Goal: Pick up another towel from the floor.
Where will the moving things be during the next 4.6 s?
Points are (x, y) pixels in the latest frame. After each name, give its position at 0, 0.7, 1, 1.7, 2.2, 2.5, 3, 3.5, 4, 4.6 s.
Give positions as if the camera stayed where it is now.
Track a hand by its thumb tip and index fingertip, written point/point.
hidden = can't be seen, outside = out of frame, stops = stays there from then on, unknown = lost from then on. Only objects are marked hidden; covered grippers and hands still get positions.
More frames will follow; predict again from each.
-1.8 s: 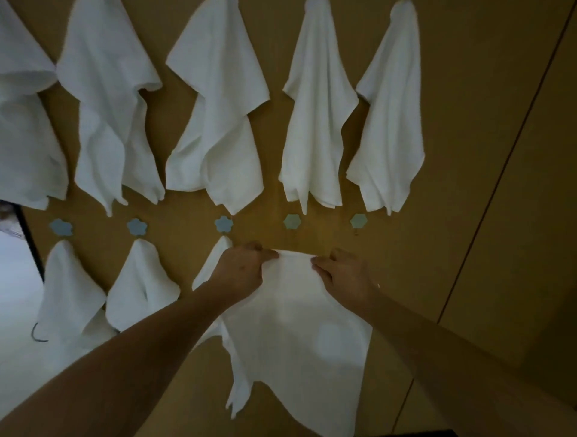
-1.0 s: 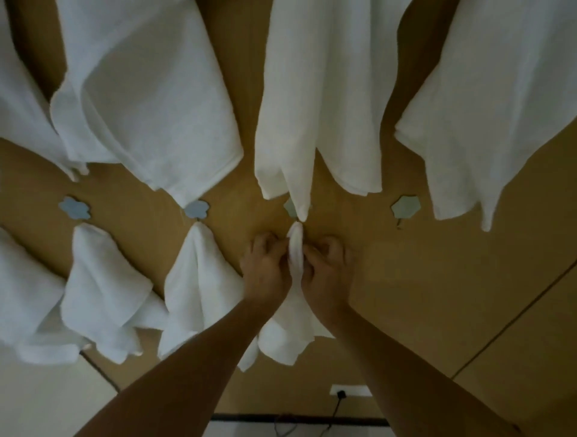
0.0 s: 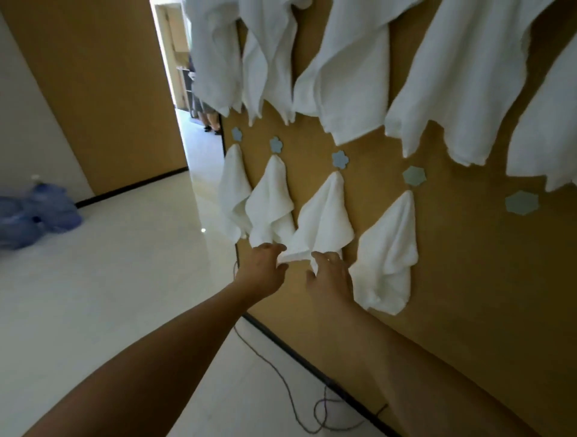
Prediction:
right hand: (309, 270)/(313, 253) outside unknown

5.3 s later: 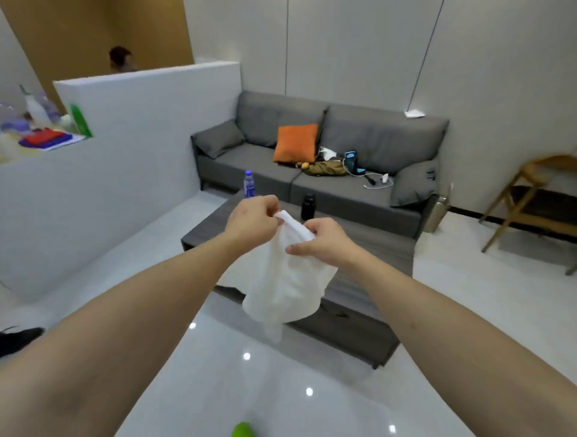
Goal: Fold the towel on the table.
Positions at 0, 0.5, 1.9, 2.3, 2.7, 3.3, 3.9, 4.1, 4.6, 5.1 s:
white towel: (279, 275) (398, 234) outside (502, 151) (421, 137) (400, 164) (374, 200) (350, 195) (312, 155) (351, 203)
left hand: (280, 216)/(279, 217) (369, 155)/(368, 147) outside (509, 86)/(503, 91) (436, 76)/(437, 78) (452, 95)/(448, 98) (375, 127)/(372, 130) (339, 125)/(337, 129) (324, 108)/(321, 112) (382, 212)/(382, 213)
right hand: (286, 249)/(299, 243) (456, 209)/(462, 215) outside (533, 118)/(544, 120) (464, 108)/(473, 107) (448, 102)/(445, 106) (389, 111)/(386, 115) (361, 110)/(356, 114) (352, 97)/(348, 99) (391, 177)/(385, 180)

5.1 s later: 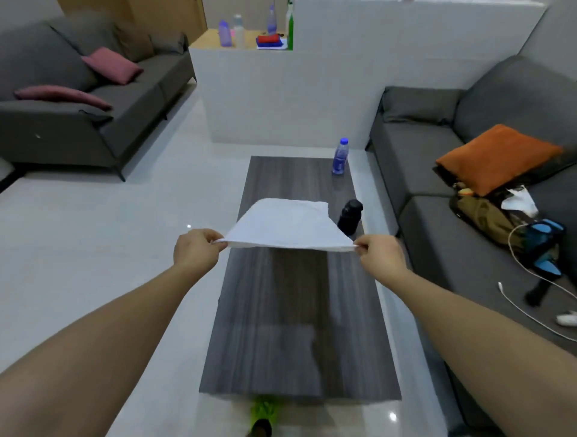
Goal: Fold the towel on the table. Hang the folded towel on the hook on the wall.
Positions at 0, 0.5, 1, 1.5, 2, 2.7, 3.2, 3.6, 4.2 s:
white towel: (290, 225) (301, 337) (298, 303) (298, 302) (300, 303) (290, 288) (40, 285) outside hidden
left hand: (222, 240)/(222, 241) (236, 314)/(232, 318) (251, 268)/(246, 273) (253, 305)/(248, 305) (269, 353)/(266, 363) (250, 279)/(251, 268) outside unknown
right hand: (363, 247)/(354, 243) (371, 329)/(365, 331) (348, 269)/(347, 272) (342, 309)/(344, 310) (334, 348)/(338, 352) (300, 272)/(299, 260) (52, 228)/(61, 223) outside unknown

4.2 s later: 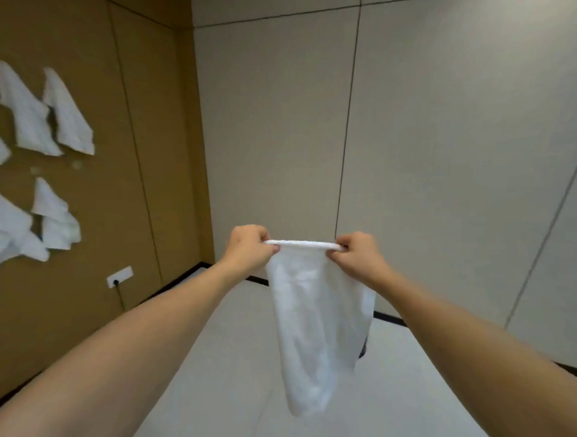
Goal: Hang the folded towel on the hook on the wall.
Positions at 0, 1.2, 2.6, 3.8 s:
white towel: (316, 320) (149, 201) (92, 186) (89, 193)
left hand: (277, 244)/(268, 249) (124, 175)/(122, 177) (64, 172)/(69, 165) (85, 195)/(80, 193)
right hand: (331, 253)/(342, 261) (153, 174)/(156, 178) (94, 168)/(87, 165) (90, 188)/(87, 191)

